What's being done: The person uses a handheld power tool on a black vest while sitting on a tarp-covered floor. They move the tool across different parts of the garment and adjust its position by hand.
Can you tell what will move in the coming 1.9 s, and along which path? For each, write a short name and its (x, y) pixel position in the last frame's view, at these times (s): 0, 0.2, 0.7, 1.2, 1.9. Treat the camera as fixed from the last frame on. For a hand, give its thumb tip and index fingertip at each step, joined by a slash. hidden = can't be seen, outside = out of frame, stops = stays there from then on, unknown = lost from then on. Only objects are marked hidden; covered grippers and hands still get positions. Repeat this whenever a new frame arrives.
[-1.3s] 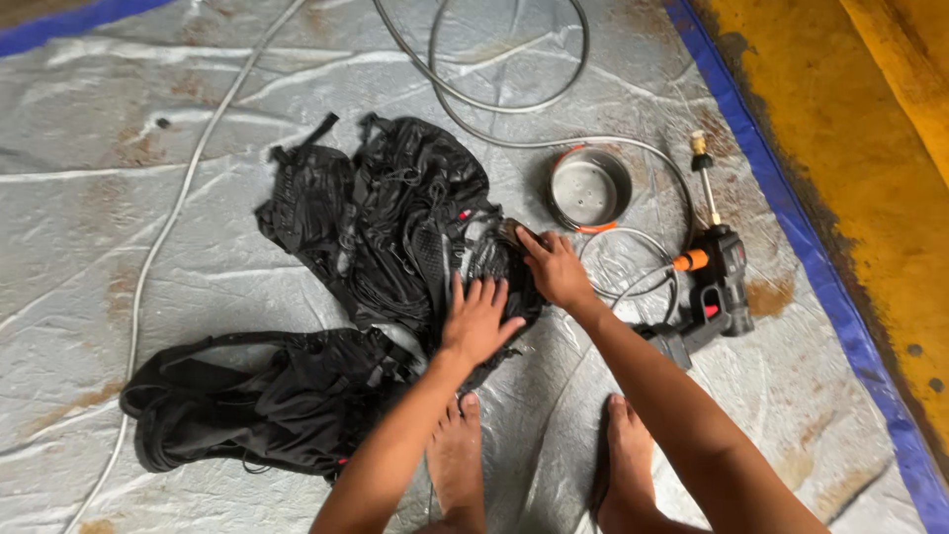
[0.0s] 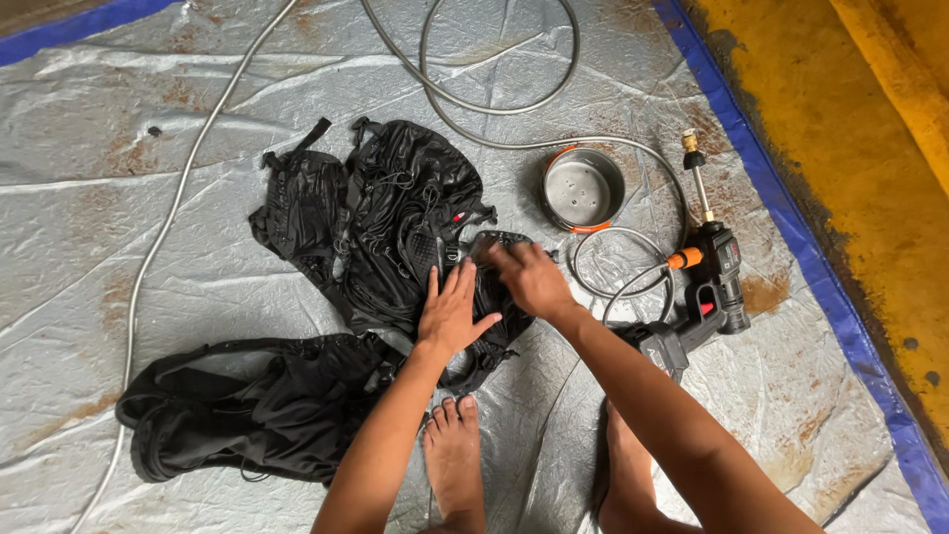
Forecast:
small scrub brush: (491, 254) (514, 235) (509, 235) (483, 262) (516, 240)
left hand: (502, 317)/(472, 269) (502, 320)/(472, 269) (499, 324)/(472, 273) (497, 326)/(484, 288) (501, 325)/(493, 283)
right hand: (503, 277)/(490, 252) (520, 258)/(515, 231) (518, 257)/(507, 228) (492, 275)/(471, 254) (529, 263)/(515, 236)

